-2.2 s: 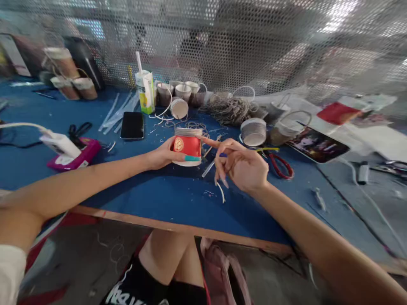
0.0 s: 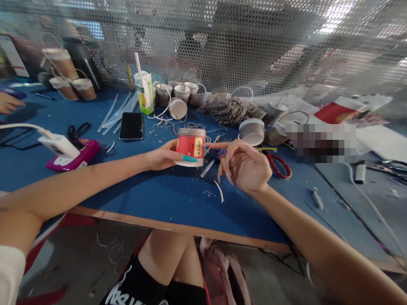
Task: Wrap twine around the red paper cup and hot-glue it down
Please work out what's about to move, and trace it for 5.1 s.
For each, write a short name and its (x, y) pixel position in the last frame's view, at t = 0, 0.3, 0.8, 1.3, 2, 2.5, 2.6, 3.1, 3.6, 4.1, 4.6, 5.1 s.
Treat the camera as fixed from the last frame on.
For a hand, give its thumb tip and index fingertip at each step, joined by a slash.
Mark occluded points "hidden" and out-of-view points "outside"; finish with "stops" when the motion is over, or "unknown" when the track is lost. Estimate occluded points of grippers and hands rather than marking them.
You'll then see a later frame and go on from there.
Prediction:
red paper cup: (190, 147) (190, 151) (191, 150) (191, 150) (191, 149) (189, 146) (189, 145) (187, 144) (190, 146) (185, 141) (178, 134) (183, 137)
blue hot glue gun: (217, 153) (217, 153) (217, 153) (217, 153) (217, 153) (217, 153) (217, 153) (217, 153) (217, 153) (217, 153) (226, 154) (253, 136)
length of gray twine: (191, 133) (192, 137) (192, 138) (192, 138) (192, 138) (190, 136) (190, 136) (188, 133) (191, 139) (184, 129) (175, 128) (180, 125)
left hand: (185, 159)/(198, 146) (183, 163)/(198, 149) (189, 163)/(200, 146) (193, 165)/(196, 145) (197, 164)/(194, 142) (198, 161)/(191, 139) (199, 160)/(190, 139) (198, 156)/(189, 137) (195, 165)/(195, 140) (195, 158)/(194, 139) (187, 148)/(182, 128) (185, 146)/(185, 131)
right hand: (242, 143)/(232, 160) (235, 148)/(225, 162) (226, 155)/(218, 167) (227, 158)/(217, 172) (217, 167)/(211, 173) unknown

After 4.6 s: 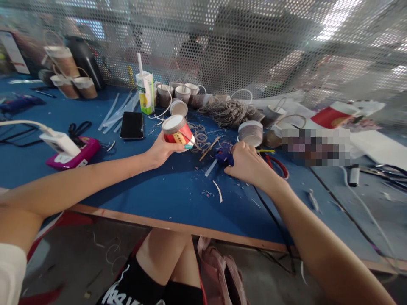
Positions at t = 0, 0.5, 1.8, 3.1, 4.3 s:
red paper cup: (179, 134) (184, 137) (187, 142) stops
blue hot glue gun: (225, 155) (252, 137) (242, 148) (246, 149) (248, 148)
length of gray twine: (176, 128) (181, 125) (187, 130) (187, 128) (184, 128)
left hand: (187, 148)/(183, 129) (185, 146)/(186, 132) (195, 158)/(193, 140) (191, 154)/(192, 137) (189, 154)/(191, 140)
right hand: (226, 167)/(229, 154) (236, 132)/(229, 141) (209, 153)/(225, 169) (212, 154)/(231, 174) (218, 156)/(234, 174)

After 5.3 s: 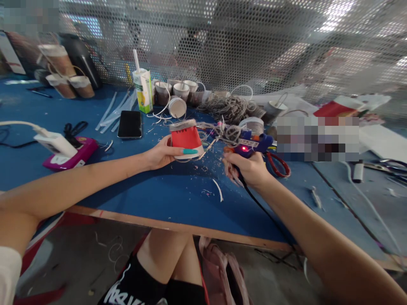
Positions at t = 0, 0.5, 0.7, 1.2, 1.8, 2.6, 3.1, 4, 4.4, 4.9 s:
red paper cup: (186, 139) (187, 141) (185, 140) (182, 136) (190, 140) (189, 138) (180, 132) (180, 131) (184, 137) (186, 141)
blue hot glue gun: (251, 145) (246, 147) (252, 145) (219, 153) stops
length of gray twine: (184, 125) (185, 128) (184, 127) (181, 124) (190, 128) (189, 126) (180, 120) (180, 118) (187, 124) (190, 129)
left hand: (188, 152)/(192, 137) (189, 153)/(193, 138) (188, 152)/(192, 138) (192, 146)/(190, 134) (177, 144)/(187, 142) (190, 147)/(188, 133) (189, 141)/(176, 127) (185, 136)/(180, 126) (191, 142)/(185, 133) (191, 146)/(186, 135)
right hand: (220, 156)/(234, 170) (217, 158)/(231, 172) (217, 150)/(235, 169) (211, 161)/(232, 143) (204, 159)/(206, 149) (204, 157)/(209, 147) (200, 159)/(213, 155) (226, 137)/(233, 138) (216, 156)/(212, 159) (222, 144)/(216, 157)

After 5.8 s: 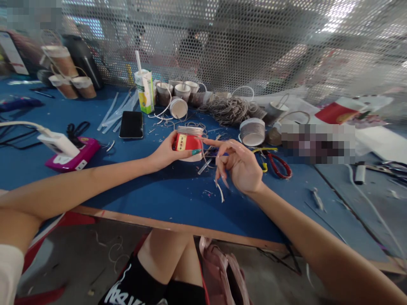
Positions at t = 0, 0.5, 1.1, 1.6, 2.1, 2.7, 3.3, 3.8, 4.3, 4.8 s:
left hand: (197, 152)/(190, 135) (194, 154)/(194, 136) (191, 153)/(194, 138) (186, 154)/(198, 143) (189, 160)/(198, 142) (189, 161)/(199, 143) (185, 154)/(199, 141) (188, 159)/(198, 141) stops
right hand: (232, 141)/(222, 157) (236, 137)/(227, 155) (227, 147)/(219, 162) (240, 134)/(234, 152) (233, 149)/(224, 163) (228, 152)/(217, 166) (241, 136)/(236, 149) (230, 148)/(218, 160) (237, 134)/(228, 151) (233, 146)/(221, 160)

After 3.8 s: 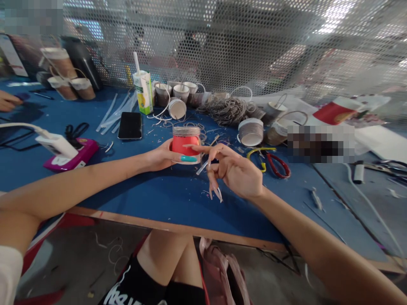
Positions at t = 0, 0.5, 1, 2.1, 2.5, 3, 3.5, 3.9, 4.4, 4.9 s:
blue hot glue gun: (217, 155) (217, 155) (217, 155) (257, 137) (244, 148) (244, 148) (245, 148) (245, 147) stops
left hand: (186, 160)/(196, 142) (181, 160)/(197, 142) (183, 159)/(197, 142) (186, 149)/(189, 135) (190, 152)/(189, 136) (193, 153)/(190, 139) (192, 153)/(188, 137) stops
right hand: (227, 148)/(216, 161) (234, 134)/(226, 151) (230, 146)/(219, 160) (234, 137)/(237, 145) (213, 154)/(224, 168) (213, 156)/(227, 171) (216, 157)/(228, 170) (218, 157)/(230, 170) stops

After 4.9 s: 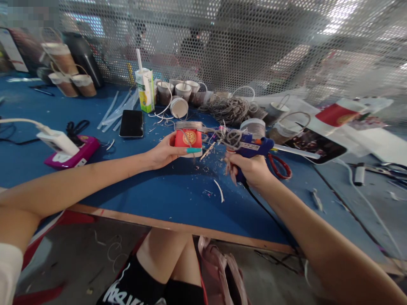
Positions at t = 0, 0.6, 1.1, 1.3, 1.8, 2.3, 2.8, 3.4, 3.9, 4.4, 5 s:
red paper cup: (189, 139) (188, 138) (187, 139) (188, 139) (187, 138) (188, 137) (188, 137) (187, 136) (186, 136) (195, 145) (199, 137)
blue hot glue gun: (251, 147) (251, 147) (250, 147) (251, 147) (252, 147) (253, 146) (252, 146) (251, 146) (228, 157) stops
length of gray twine: (189, 125) (188, 124) (186, 125) (187, 124) (187, 124) (189, 123) (188, 122) (188, 122) (187, 123) (198, 135) (199, 124)
left hand: (191, 151)/(189, 135) (188, 149)/(191, 137) (190, 152)/(191, 137) (190, 150)/(190, 137) (189, 150)/(190, 136) (188, 147)/(191, 136) (188, 148)/(192, 137) (187, 147)/(191, 136) (191, 146)/(186, 132) (190, 144)/(198, 139) (188, 141)/(195, 141)
right hand: (223, 155)/(233, 169) (224, 156)/(234, 167) (224, 156)/(234, 169) (224, 156)/(233, 166) (225, 156)/(233, 165) (226, 155)/(233, 163) (227, 156)/(234, 163) (226, 153)/(234, 160) (210, 166)/(229, 147) (196, 171)/(199, 164) (213, 150)/(208, 154)

